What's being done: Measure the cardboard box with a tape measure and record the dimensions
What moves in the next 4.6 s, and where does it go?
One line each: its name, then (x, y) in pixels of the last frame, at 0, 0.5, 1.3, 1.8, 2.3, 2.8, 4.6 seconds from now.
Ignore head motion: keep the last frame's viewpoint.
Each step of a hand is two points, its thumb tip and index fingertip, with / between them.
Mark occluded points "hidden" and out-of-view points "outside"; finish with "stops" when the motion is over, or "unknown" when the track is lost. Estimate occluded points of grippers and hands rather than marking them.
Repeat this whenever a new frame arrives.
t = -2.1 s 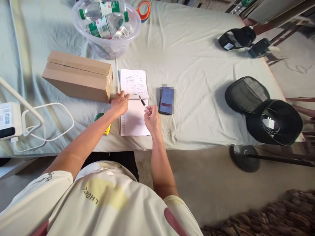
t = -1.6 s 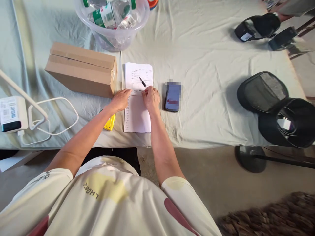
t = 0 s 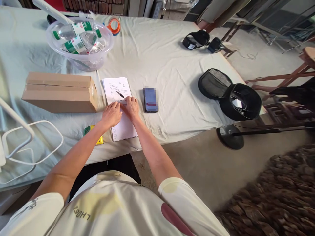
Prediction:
yellow and green tape measure: (94, 136) (94, 136) (102, 138) (102, 135) stops
pen with black grip: (122, 96) (146, 90) (124, 98) (124, 103) (128, 104) (143, 110) (124, 96)
left hand: (120, 112)/(121, 106) (119, 107)/(120, 107) (98, 133)/(102, 125) (106, 145)/(93, 129) (107, 145)/(97, 129) (107, 145)/(98, 129) (104, 145)/(97, 131)
right hand: (120, 103)/(125, 101) (141, 98)/(138, 95) (126, 102)/(121, 101) (126, 109)/(124, 106) (131, 110)/(129, 107) (145, 117)/(146, 112) (125, 99)/(124, 100)

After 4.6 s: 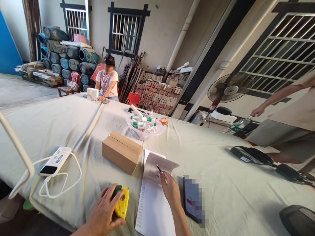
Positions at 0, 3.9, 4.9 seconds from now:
pen with black grip: (161, 172) (159, 174) (156, 213)
left hand: (117, 219)/(122, 191) outside (121, 220)/(128, 188)
right hand: (162, 175)/(159, 175) (162, 179)/(160, 175) (153, 217)/(150, 221)

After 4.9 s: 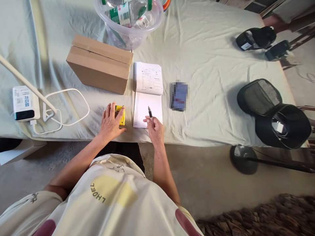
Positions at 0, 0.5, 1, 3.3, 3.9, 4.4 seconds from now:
yellow and green tape measure: (119, 115) (118, 124) (119, 138) hidden (100, 149) (110, 144)
pen with black grip: (151, 115) (146, 111) (125, 128) (244, 172) (165, 100) (170, 107)
left hand: (124, 128)/(123, 108) (124, 122)/(121, 116) (126, 145)/(124, 130) (131, 130)/(133, 131) (103, 132)/(107, 138) (115, 126)/(116, 133)
right hand: (149, 119)/(146, 121) (138, 117)/(135, 116) (119, 134)/(123, 136) outside (163, 109)/(167, 100) (169, 114)/(168, 109)

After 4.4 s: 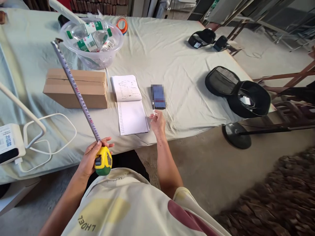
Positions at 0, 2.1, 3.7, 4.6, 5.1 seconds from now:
yellow and green tape measure: (103, 161) (105, 156) (95, 184) (54, 178) (26, 174)
brown cardboard box: (77, 88) (77, 88) (86, 101) (95, 111) (100, 121)
left hand: (105, 141)/(107, 147) (104, 141)/(106, 145) (101, 158)/(102, 162) unknown
right hand: (154, 116)/(153, 111) (113, 105)/(112, 76) (109, 116)/(113, 89) (119, 113)/(115, 89) (125, 117)/(117, 98)

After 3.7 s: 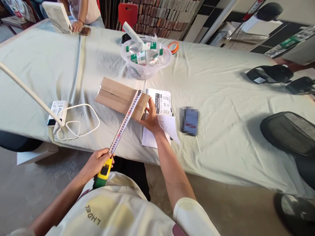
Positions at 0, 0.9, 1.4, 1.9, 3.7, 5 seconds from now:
yellow and green tape measure: (103, 173) (77, 150) (62, 137) (69, 147) (132, 143) (141, 123)
pen with black grip: hidden hidden hidden hidden (180, 129) (173, 119)
brown cardboard box: (123, 99) (127, 110) (130, 119) (131, 115) (114, 86) (114, 86)
right hand: (134, 119)/(149, 96) (147, 119)/(151, 97) (152, 125)/(150, 105) (151, 121)/(152, 104) (179, 126)/(178, 124) (176, 109)/(175, 115)

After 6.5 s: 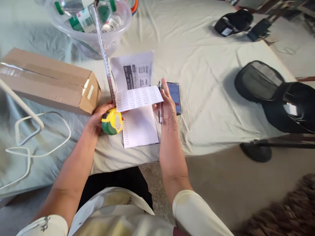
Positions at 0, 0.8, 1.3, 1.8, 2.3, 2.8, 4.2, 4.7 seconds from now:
pen with black grip: (159, 103) (200, 103) (155, 102) (154, 94) (167, 84) (168, 95) (144, 101) (142, 102)
right hand: (157, 90)/(157, 84) (160, 90)/(152, 93) (152, 95)/(140, 90) (158, 85)/(143, 87) (161, 82)/(146, 82) (161, 82)/(151, 84) (130, 101)/(132, 104) (132, 99)/(133, 104)

